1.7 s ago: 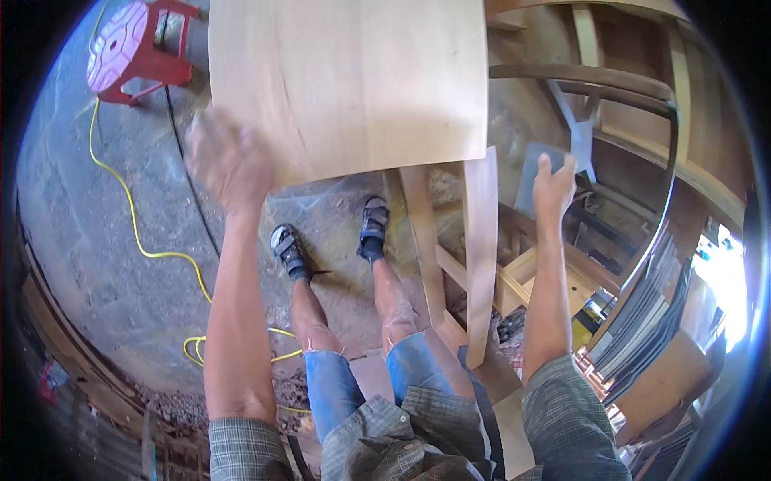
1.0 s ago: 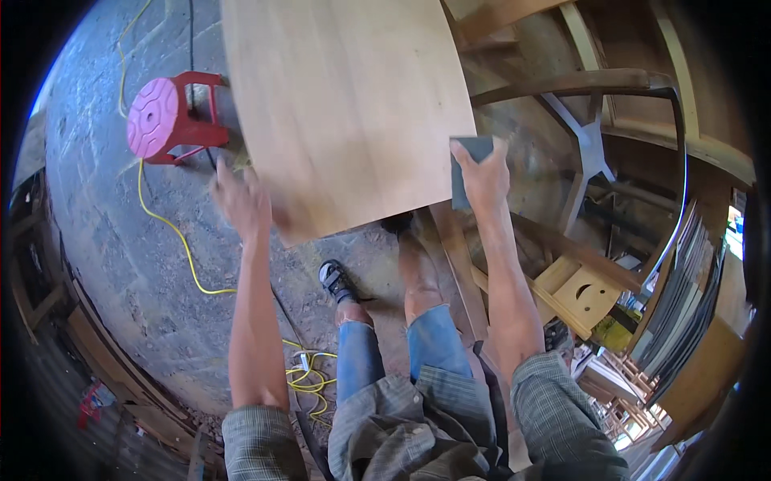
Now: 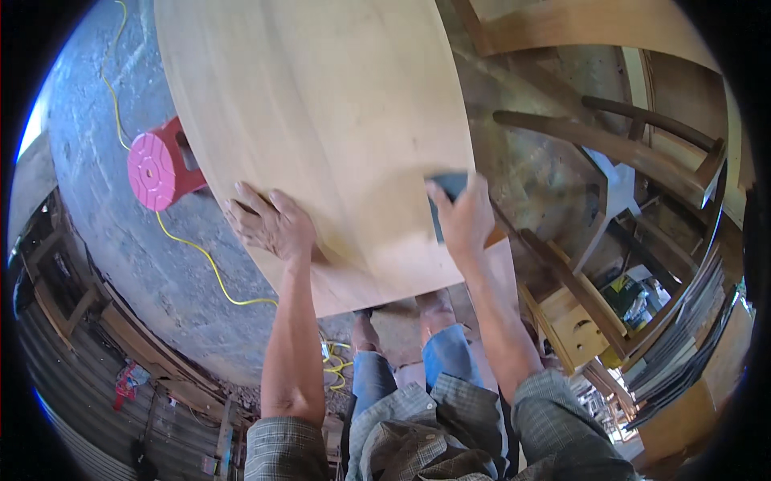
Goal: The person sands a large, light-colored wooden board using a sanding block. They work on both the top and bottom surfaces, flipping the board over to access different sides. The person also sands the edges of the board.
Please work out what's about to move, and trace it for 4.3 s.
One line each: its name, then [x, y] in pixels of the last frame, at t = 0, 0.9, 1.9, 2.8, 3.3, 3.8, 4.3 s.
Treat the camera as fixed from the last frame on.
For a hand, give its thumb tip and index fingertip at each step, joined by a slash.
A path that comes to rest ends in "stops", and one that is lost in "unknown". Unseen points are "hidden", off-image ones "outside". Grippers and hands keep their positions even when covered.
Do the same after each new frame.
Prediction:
dark gray sanding pad: [448, 202] [418, 40] [486, 265] [490, 309] [486, 315] [489, 329] [469, 329]
left hand: [275, 192]/[239, 185] [282, 198]/[243, 193] [296, 191]/[256, 178] [261, 294]/[262, 291] outside unknown
right hand: [425, 177]/[463, 158] [395, 12]/[436, 3] [480, 249]/[506, 234] [491, 315]/[491, 312] [499, 331]/[503, 305] [494, 340]/[496, 326] [471, 339]/[477, 322]

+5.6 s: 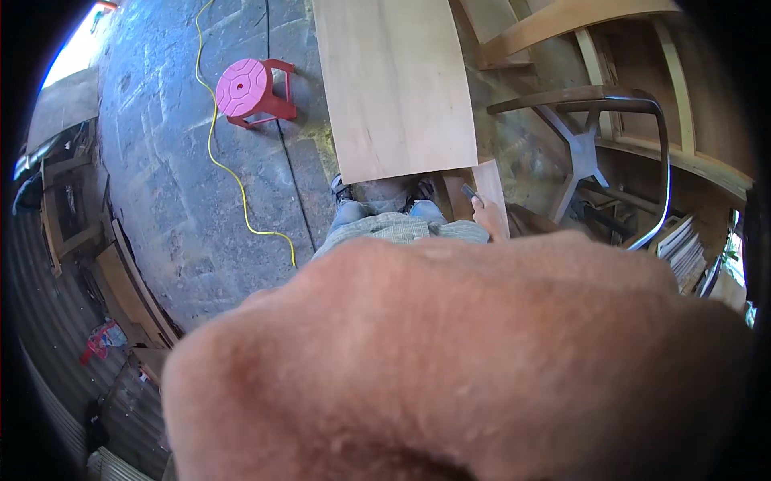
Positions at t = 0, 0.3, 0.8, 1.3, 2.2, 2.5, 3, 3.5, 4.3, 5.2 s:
dark gray sanding pad: [471, 194] [472, 194] [468, 203] [471, 220] [453, 204] [445, 135] [407, 47] [409, 1] outside [416, 7]
left hand: outside/[570, 476] outside/[565, 474] outside outside/[435, 477] [401, 228]/[406, 208] [371, 152]/[373, 141] [361, 17]/[357, 6] [363, 6]/outside stops
right hand: [475, 197]/[477, 194] [473, 199]/[475, 195] [470, 211]/[472, 207] [473, 224]/[476, 221] [450, 209]/[456, 201] [445, 145]/[448, 130] [405, 45]/[412, 43] outside outside outside

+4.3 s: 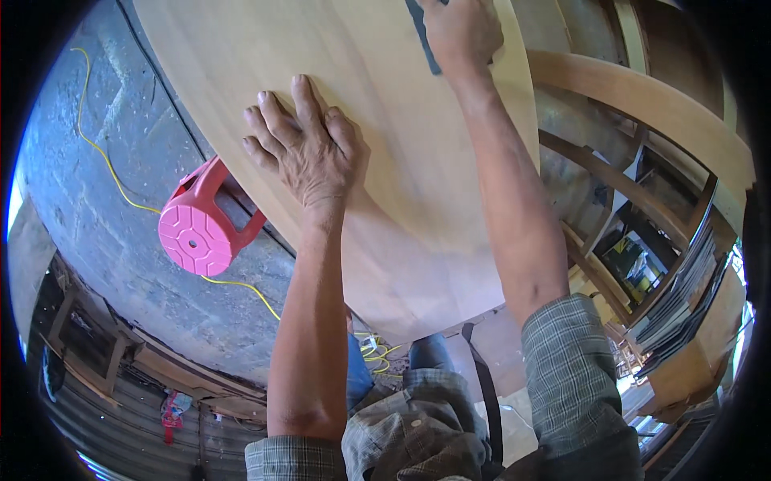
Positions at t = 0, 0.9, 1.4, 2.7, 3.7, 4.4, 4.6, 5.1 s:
dark gray sanding pad: [434, 26] [452, 85] [468, 114] [422, 77] [453, 131] outside outside outside
right hand: [410, 6]/[456, 9] [425, 42]/[467, 41] [437, 68]/[476, 64] [416, 101]/[399, 64] [438, 155]/[427, 104] outside outside outside

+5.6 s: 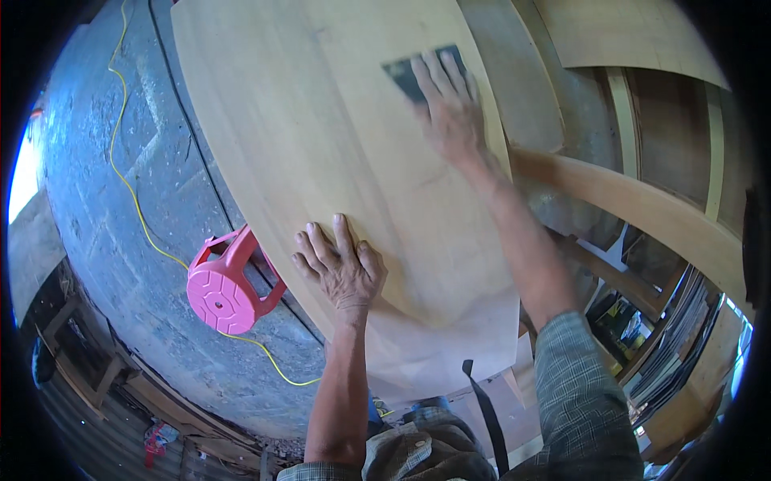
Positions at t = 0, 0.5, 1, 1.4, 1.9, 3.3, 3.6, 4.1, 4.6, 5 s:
dark gray sanding pad: [424, 75] [423, 126] [452, 159] [422, 167] [414, 203] [448, 293] [488, 402] [463, 396] [465, 374] [489, 362]
left hand: [360, 245]/[337, 216] [360, 246]/[335, 218] [361, 246]/[338, 217] [362, 243]/[339, 215] [364, 242]/[341, 211] [348, 228]/[316, 195] [416, 250]/[404, 219] [468, 392]/[477, 384] [496, 334]/[502, 313] [498, 333]/[501, 310]
right hand: [407, 86]/[416, 50] [412, 134]/[410, 89] [437, 177]/[434, 136] [412, 188]/[412, 145] [407, 231]/[407, 191] [448, 299]/[469, 283] [481, 406]/[486, 400] [463, 401]/[451, 402] [467, 379]/[455, 362] [491, 370]/[485, 351]

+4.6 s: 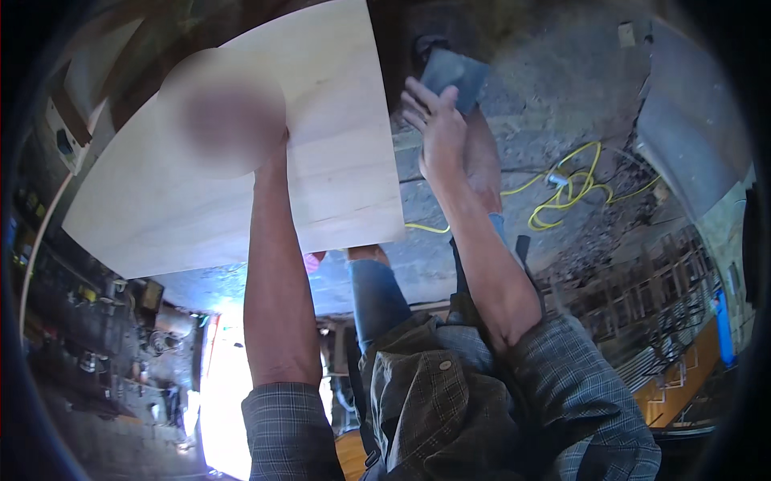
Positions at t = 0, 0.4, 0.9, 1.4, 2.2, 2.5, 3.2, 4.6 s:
dark gray sanding pad: [453, 81] [409, 32] outside [423, 9] [447, 57] [466, 85] [508, 10] [266, 1]
right hand: [456, 88]/[413, 88] [407, 42]/[377, 33] [379, 23]/[391, 0] [410, 27]/[382, 10] [446, 87]/[413, 88] [470, 93]/[437, 95] [511, 40]/[492, 25] [263, 18]/outside

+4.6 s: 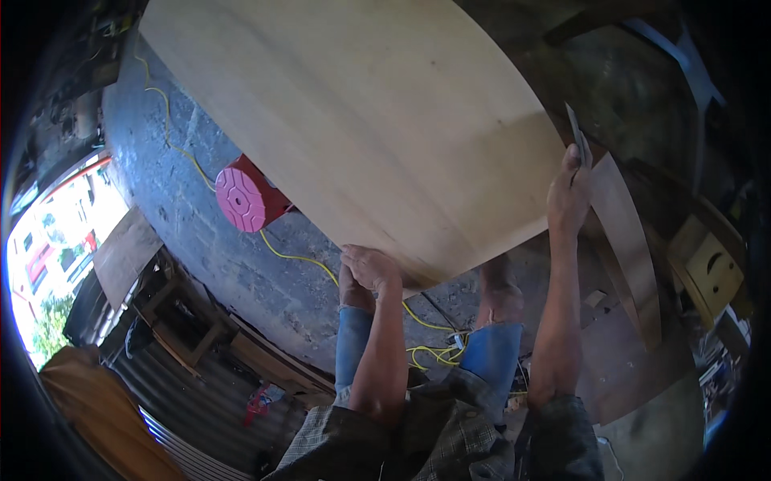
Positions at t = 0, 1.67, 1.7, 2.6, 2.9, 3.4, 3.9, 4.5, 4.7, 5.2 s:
dark gray sanding pad: [578, 138] [581, 146] [581, 149] [491, 246] [619, 189] [621, 173] [667, 171] hidden hidden hidden
large light wooden board cabinet: [361, 108] [361, 108] [361, 108] [361, 108] [393, 174] [384, 113] [363, 157] [219, 162] [160, 125] [116, 97]
left hand: [359, 245]/[348, 241] [347, 242]/[342, 238] [346, 242]/[341, 239] [409, 311]/[402, 296] [366, 265]/[381, 252] [373, 262]/[387, 248] [291, 289]/[313, 264] [81, 318]/[91, 287] [57, 317]/[60, 286] unknown
right hand: [573, 146]/[579, 134] [580, 159]/[578, 143] [579, 160]/[578, 144] [503, 263]/[514, 232] [612, 202]/[605, 185] [618, 190]/[599, 165] [614, 158]/[630, 152] unknown

